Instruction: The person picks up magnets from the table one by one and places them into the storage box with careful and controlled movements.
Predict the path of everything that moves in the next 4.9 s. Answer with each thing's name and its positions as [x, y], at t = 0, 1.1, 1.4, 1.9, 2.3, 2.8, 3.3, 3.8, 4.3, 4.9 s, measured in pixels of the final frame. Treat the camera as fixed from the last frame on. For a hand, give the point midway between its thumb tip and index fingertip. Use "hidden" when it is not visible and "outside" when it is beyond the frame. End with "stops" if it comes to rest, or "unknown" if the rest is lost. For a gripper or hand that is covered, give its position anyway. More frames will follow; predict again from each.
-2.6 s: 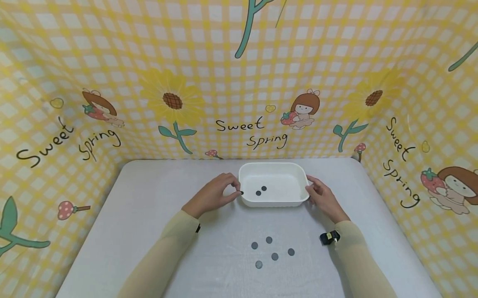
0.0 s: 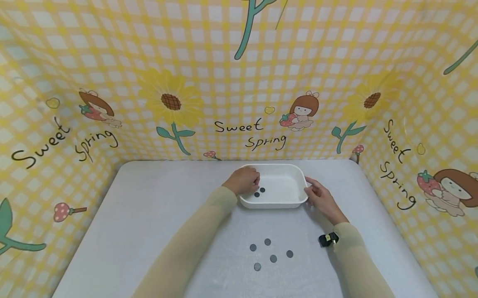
left hand: [248, 186] [248, 183] [249, 183] [252, 181] [253, 180] [248, 186] [246, 203] [246, 221] [246, 235] [246, 243]

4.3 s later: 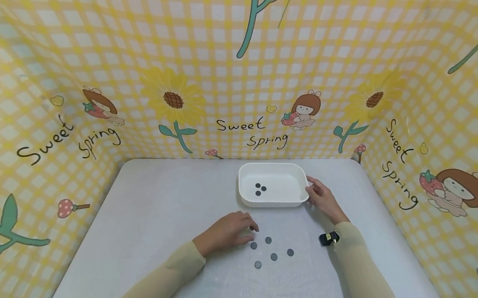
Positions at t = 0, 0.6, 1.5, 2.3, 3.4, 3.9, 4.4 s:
small round dark magnet: [254, 246] [254, 246] [254, 245] [253, 246] [252, 246] [256, 233] [264, 215]
left hand: [247, 233] [247, 241] [247, 242] [246, 242] [242, 243] [245, 228] [253, 212]

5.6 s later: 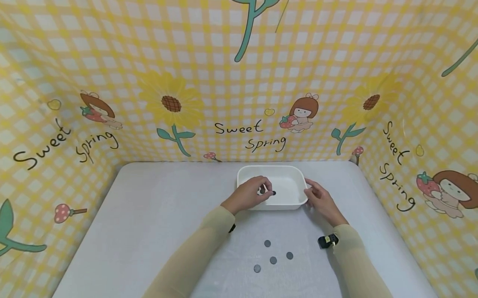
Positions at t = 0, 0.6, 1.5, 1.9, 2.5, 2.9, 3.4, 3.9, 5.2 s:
small round dark magnet: [274, 193] [279, 190] [284, 195] [282, 197] stops
left hand: [263, 192] [268, 189] [274, 194] [273, 195] [270, 195] [270, 191] [270, 187] [265, 189] [254, 226]

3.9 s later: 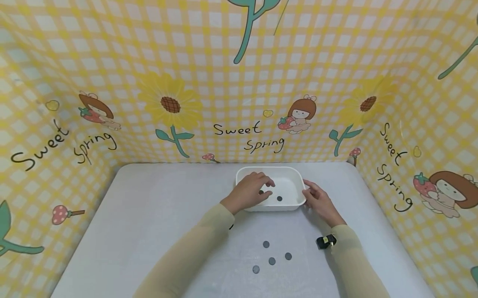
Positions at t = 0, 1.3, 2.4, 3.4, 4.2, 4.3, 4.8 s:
left hand: [264, 189] [253, 227] [250, 263] [249, 266] [245, 267] stops

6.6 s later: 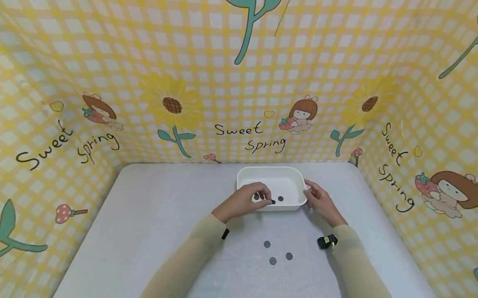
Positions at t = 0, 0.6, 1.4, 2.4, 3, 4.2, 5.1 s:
small round dark magnet: [273, 202] [275, 189] [277, 190] [275, 194] stops
left hand: [262, 201] [265, 190] [267, 189] [266, 192] [266, 192] [264, 180] [229, 177]

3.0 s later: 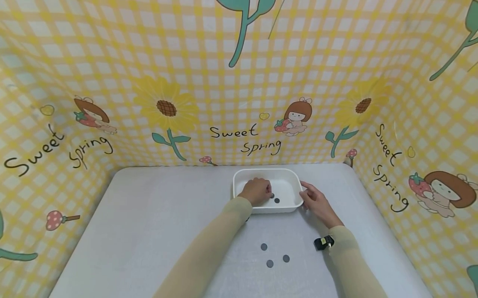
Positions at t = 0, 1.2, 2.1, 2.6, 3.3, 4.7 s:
left hand: [262, 194] [260, 182] [225, 179] [223, 184] [226, 190] [227, 193]

